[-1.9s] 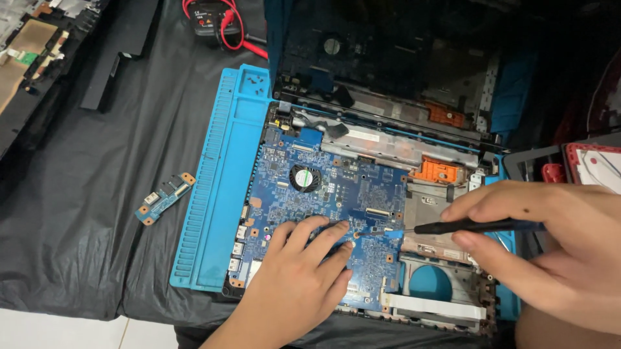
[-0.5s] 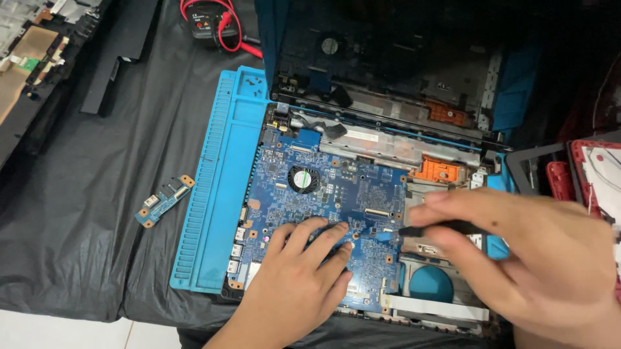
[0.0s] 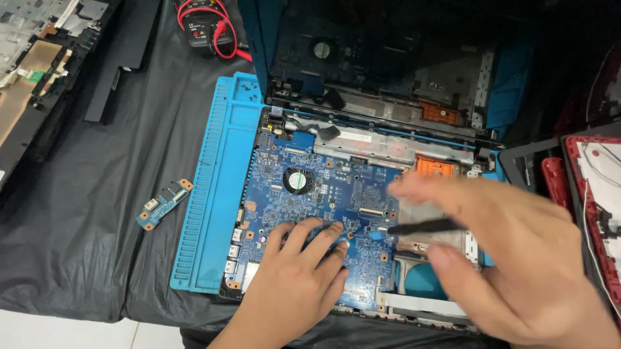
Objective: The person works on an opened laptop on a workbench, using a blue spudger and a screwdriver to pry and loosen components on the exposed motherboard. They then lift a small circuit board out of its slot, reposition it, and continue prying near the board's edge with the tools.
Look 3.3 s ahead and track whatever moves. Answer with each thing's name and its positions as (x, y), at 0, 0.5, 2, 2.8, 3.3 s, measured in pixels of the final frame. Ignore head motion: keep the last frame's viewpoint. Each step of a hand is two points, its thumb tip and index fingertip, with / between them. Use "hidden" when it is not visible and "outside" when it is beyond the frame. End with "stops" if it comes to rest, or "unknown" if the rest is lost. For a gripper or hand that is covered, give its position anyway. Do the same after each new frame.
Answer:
black screwdriver with blue tape: (412, 228) (442, 235) (376, 256) (403, 237) (436, 235)
left hand: (345, 278)/(341, 249) (344, 275)/(338, 258) (332, 309)/(324, 270) (161, 237)/(138, 208) (154, 236)/(135, 209)
right hand: (413, 244)/(422, 181) (406, 248)/(413, 205) (408, 280)/(392, 248) (427, 247)/(428, 197) (469, 240)/(465, 197)

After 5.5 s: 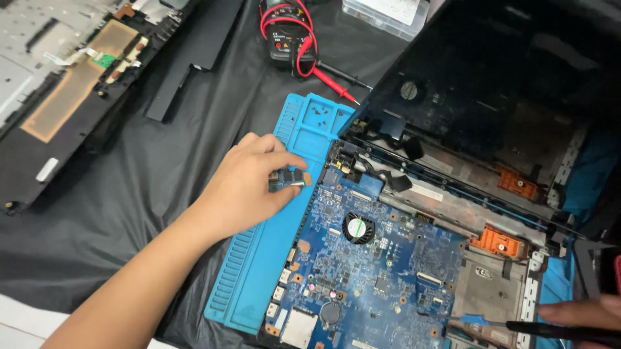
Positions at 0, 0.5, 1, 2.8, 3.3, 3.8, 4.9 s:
black screwdriver with blue tape: hidden (516, 308) (524, 316) hidden hidden hidden (439, 178)
tiny dark screw: hidden hidden hidden (366, 266) (366, 255) (363, 248) hidden
left hand: (293, 192)/(305, 168) (293, 191)/(299, 157) (305, 122)/(306, 118) (351, 263)/(348, 255) (351, 259)/(350, 250) (352, 255)/(353, 246) (341, 216)/(355, 193)

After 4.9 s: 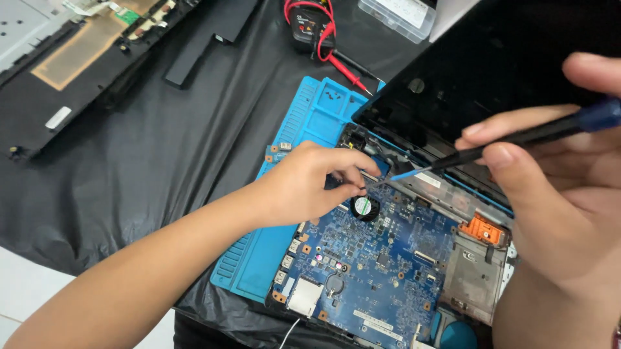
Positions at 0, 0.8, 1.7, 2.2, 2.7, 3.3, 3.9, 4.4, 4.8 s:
black screwdriver with blue tape: (464, 157) (437, 153) (425, 139) (410, 134) (406, 139) (406, 138) (396, 149) (406, 143) (408, 142)
left hand: (358, 193)/(375, 172) (342, 171)/(362, 155) (333, 165)/(336, 154) (335, 165)/(341, 159) (335, 173)/(342, 164) (336, 170)/(341, 166) (338, 171)/(341, 166) (338, 169)/(340, 167) (339, 170)/(345, 157)
right hand: (502, 149)/(566, 84) (470, 146)/(524, 103) (451, 122)/(499, 82) (437, 109)/(475, 57) (428, 109)/(448, 58) (421, 115)/(438, 68) (410, 125)/(426, 78) (426, 120)/(435, 63) (431, 118)/(438, 80)

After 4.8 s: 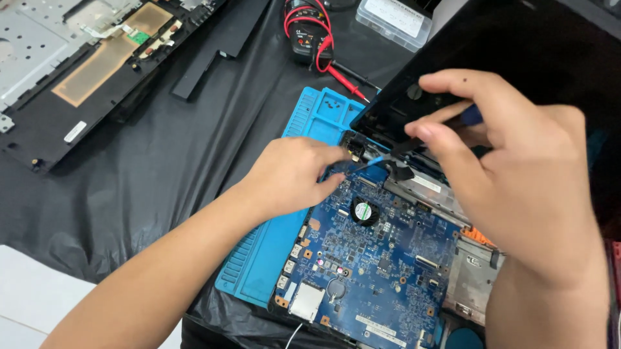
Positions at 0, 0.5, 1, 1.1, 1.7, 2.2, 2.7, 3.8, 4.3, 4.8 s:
black screwdriver with blue tape: (402, 148) (401, 151) (391, 154) (389, 155) (397, 149) (398, 146) (398, 147) hidden outside outside
small blue circuit board: hidden hidden hidden hidden hidden hidden (294, 168) (341, 149) (419, 295) hidden
left hand: (340, 178)/(346, 165) (337, 171)/(346, 153) (335, 155)/(341, 150) (338, 155)/(339, 154) (341, 150)/(328, 147) (346, 152)/(331, 150) (321, 141)/(322, 136) (338, 167)/(347, 144) (397, 306)/(422, 286) outside/(425, 325)
right hand: (422, 125)/(426, 89) (423, 139)/(421, 114) (412, 139)/(410, 99) (407, 141)/(404, 99) (419, 149)/(412, 95) (416, 135)/(430, 114) (414, 131)/(428, 95) unknown

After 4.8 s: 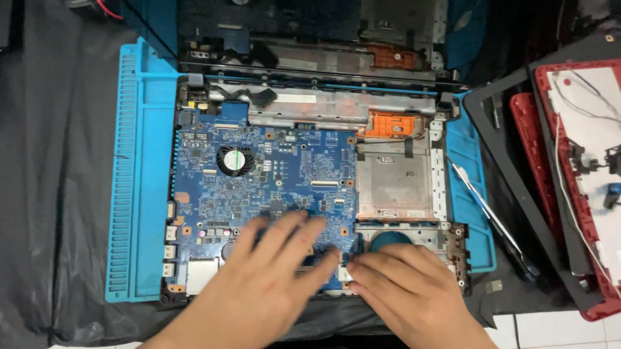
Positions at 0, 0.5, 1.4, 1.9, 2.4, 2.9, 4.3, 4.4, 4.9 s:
white flat ribbon cable: (346, 274) (368, 280) (375, 282) (372, 280) (362, 281) (348, 279) stops
left hand: (305, 289)/(328, 251) (319, 309)/(339, 273) (332, 325)/(348, 288) (329, 321)/(342, 287) (318, 304)/(321, 285) (305, 307)/(322, 274) stops
right hand: (357, 288)/(358, 267) (372, 294)/(377, 279) (380, 288)/(385, 277) (383, 288)/(385, 275) (380, 287)/(378, 276) (365, 302)/(360, 283) (363, 306)/(357, 283) (363, 306)/(356, 284) (360, 299)/(354, 277)

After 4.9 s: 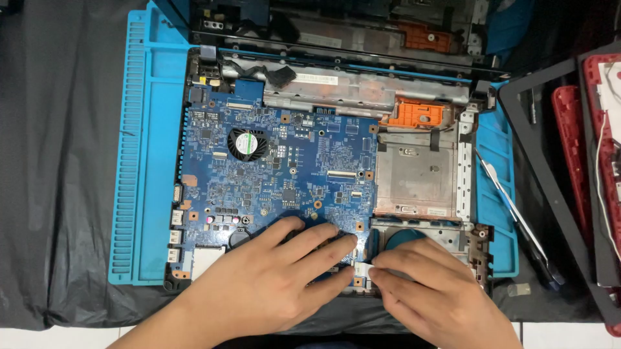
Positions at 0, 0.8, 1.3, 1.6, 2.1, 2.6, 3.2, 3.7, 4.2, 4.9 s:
small blue circuit board: hidden hidden hidden hidden outside (508, 288) (507, 285) (515, 284) (517, 272) (508, 266)
white flat ribbon cable: (364, 270) (389, 273) (393, 275) (418, 277) stops
left hand: (321, 296)/(342, 268) (319, 296)/(340, 265) (323, 301)/(342, 265) (305, 282)/(320, 240) outside/(463, 335) outside/(518, 315) (476, 344)/(482, 294) (489, 339)/(474, 288) stops
right hand: (378, 291)/(374, 268) (382, 291)/(372, 272) (378, 293)/(363, 269) (405, 304)/(405, 280) outside/(463, 325) (512, 313)/(531, 301) (521, 326)/(523, 292) (525, 328)/(525, 289) (525, 316)/(520, 267) (520, 317)/(506, 269)

